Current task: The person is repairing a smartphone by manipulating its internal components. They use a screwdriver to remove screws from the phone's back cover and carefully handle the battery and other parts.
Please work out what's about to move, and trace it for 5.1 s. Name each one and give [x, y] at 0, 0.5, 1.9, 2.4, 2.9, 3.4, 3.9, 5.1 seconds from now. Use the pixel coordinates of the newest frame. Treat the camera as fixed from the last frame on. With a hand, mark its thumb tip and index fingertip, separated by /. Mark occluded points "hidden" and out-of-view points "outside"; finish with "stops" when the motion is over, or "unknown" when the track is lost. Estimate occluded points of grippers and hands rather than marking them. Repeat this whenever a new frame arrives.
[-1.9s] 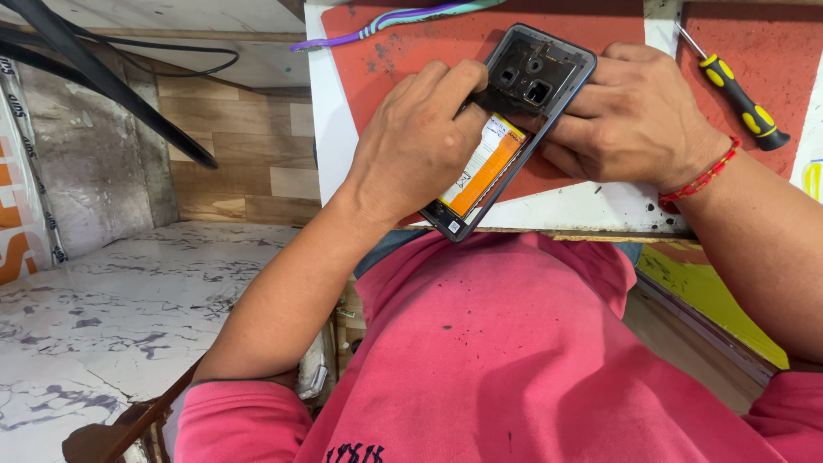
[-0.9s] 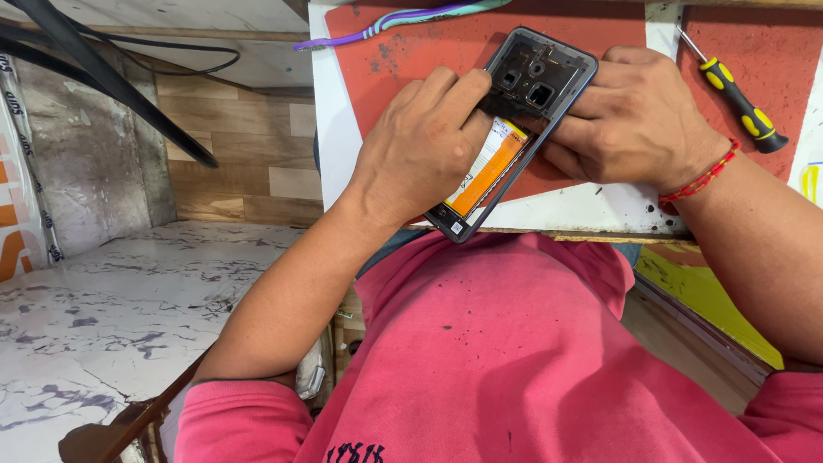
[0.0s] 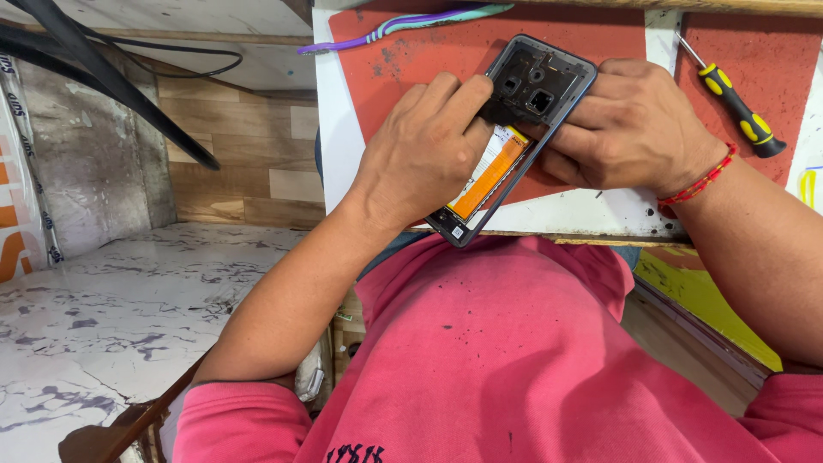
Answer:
opened smartphone: [505, 140] [506, 140] [508, 139] [508, 138] [507, 139] [506, 138] [504, 140] [476, 137]
left hand: [473, 131]/[465, 136] [472, 133]/[466, 135] [480, 120]/[472, 120] [477, 119]/[478, 105] [478, 121]/[475, 111] [476, 123]/[474, 116] [475, 125]/[473, 118] [476, 222]/[414, 141]
right hand: [543, 150]/[528, 123] [540, 149]/[528, 121] [536, 152]/[508, 122] [539, 153]/[510, 120] [545, 151]/[522, 120] [535, 151]/[514, 117] [532, 152]/[508, 117] [523, 163]/[520, 101]

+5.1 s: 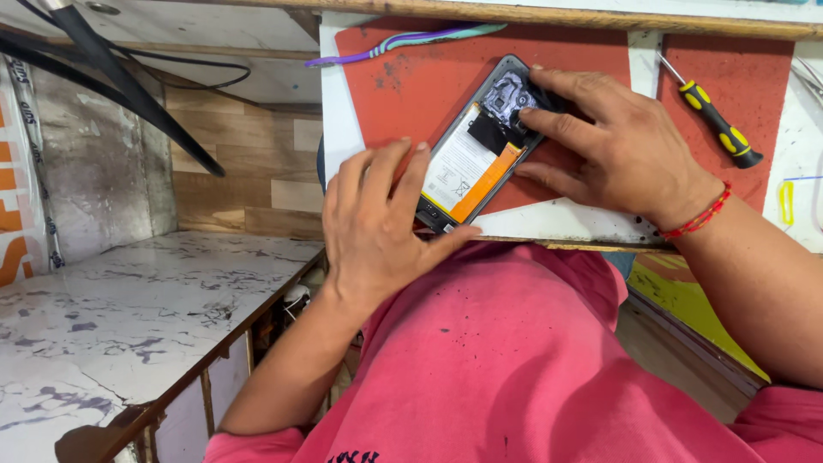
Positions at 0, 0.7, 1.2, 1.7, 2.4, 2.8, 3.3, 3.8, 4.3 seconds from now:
opened smartphone: [480, 147] [474, 151] [488, 147] [486, 145] [477, 146] [476, 150] [472, 157] [475, 155] [472, 121]
left hand: [479, 227]/[420, 148] [462, 232]/[419, 174] [459, 230]/[418, 174] [461, 230]/[421, 170] [471, 234]/[424, 175] [463, 237]/[439, 183] [433, 228]/[415, 189] [378, 192]/[396, 166] [402, 194]/[396, 178]
right hand: [524, 172]/[521, 113] [547, 152]/[534, 111] [545, 186]/[525, 160] [491, 267]/[466, 235] [541, 132]/[531, 88] [509, 113]/[509, 64] [540, 140]/[523, 92] [554, 133]/[536, 100] [557, 106]/[563, 77]

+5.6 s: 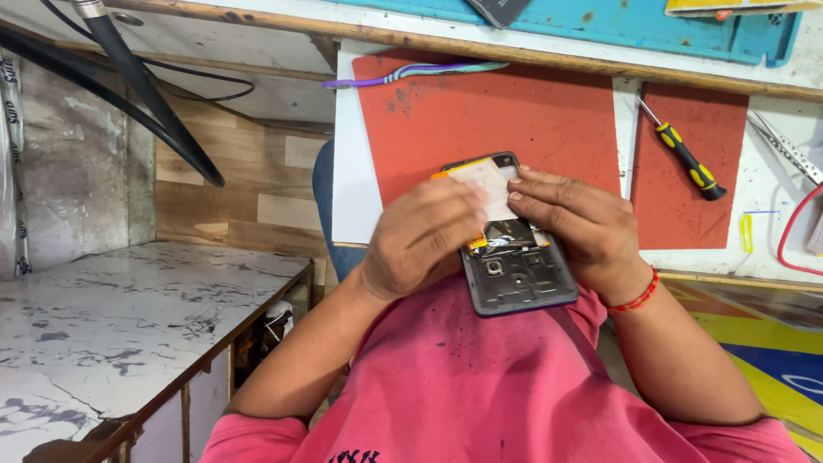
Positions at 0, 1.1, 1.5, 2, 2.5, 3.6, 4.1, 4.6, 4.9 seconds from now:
opened smartphone: [507, 235] [449, 190] [478, 171] [475, 175] [475, 154] [481, 171] [483, 172] [476, 173] [455, 175]
left hand: [482, 237]/[483, 213] [466, 206]/[470, 191] [446, 211]/[405, 126] [464, 187]/[467, 166] [431, 163]/[427, 144] [450, 184]/[452, 148] [467, 181]/[467, 159] [459, 185]/[459, 163] [452, 185]/[450, 165]
right hand: [524, 221]/[516, 199] [516, 198]/[509, 173] [579, 187]/[550, 161] [519, 178]/[511, 156] [545, 170]/[546, 159] [526, 184]/[520, 167] [510, 180]/[499, 154] [502, 182]/[487, 153] [493, 185]/[462, 153]

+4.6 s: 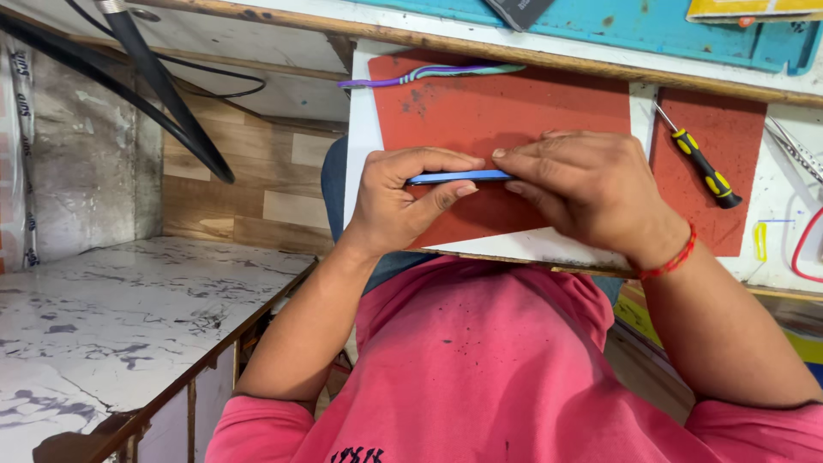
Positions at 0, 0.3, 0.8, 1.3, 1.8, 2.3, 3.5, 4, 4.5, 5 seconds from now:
opened smartphone: [486, 176] [466, 178] [460, 193] [451, 191] [487, 183] [499, 177] [472, 196] [457, 175] [478, 296] [519, 367]
left hand: [470, 188]/[469, 166] [462, 188]/[461, 168] [460, 190]/[450, 174] [447, 199]/[445, 181] [461, 195]/[454, 179] [476, 197]/[468, 180] [451, 201]/[440, 189] [450, 180]/[423, 152] [469, 272]/[465, 194] [511, 329]/[530, 260]
right hand: [512, 186]/[499, 157] [503, 188]/[474, 156] [487, 186]/[467, 166] [488, 197]/[458, 174] [558, 181]/[554, 166] [528, 185]/[531, 168] [466, 192]/[458, 184] [517, 178]/[511, 162] [503, 358]/[500, 201] [534, 321]/[507, 279]

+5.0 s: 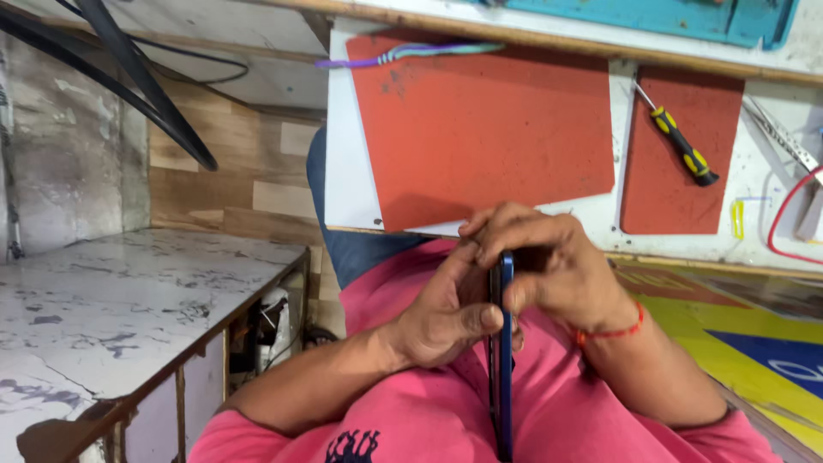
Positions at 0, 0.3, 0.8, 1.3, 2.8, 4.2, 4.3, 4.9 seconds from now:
opened smartphone: [503, 347] [499, 270] [453, 146] [452, 152] [475, 156] [489, 143] stops
yellow and black screwdriver: [676, 138] [676, 138] [676, 138] [676, 138] [676, 138] [780, 80] outside outside
left hand: [494, 310]/[516, 241] [483, 240]/[471, 181] [444, 154]/[423, 120] [454, 165]/[436, 144] [425, 166]/[422, 139] [470, 193]/[459, 121] stops
right hand: [518, 301]/[491, 260] [607, 187]/[503, 162] [502, 161]/[489, 131] [481, 164]/[472, 114] [562, 158]/[560, 132] [821, 26]/outside outside outside

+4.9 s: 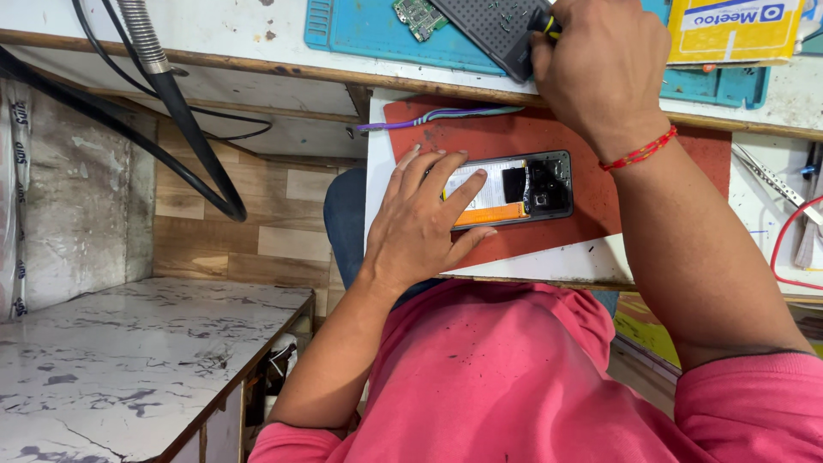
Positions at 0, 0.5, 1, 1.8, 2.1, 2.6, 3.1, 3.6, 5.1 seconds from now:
yellow and black screwdriver: [545, 24] [572, 150] [557, 159] [725, 152] [659, 133] [620, 163] [614, 169] [615, 170] [613, 152]
right hand: [541, 42]/[557, 37] [561, 163]/[568, 152] [554, 164]/[558, 152] [733, 139]/[712, 141] [647, 142]/[747, 98] [597, 169]/[667, 165] [589, 173]/[655, 175] [588, 173]/[654, 175] [586, 157]/[652, 143]

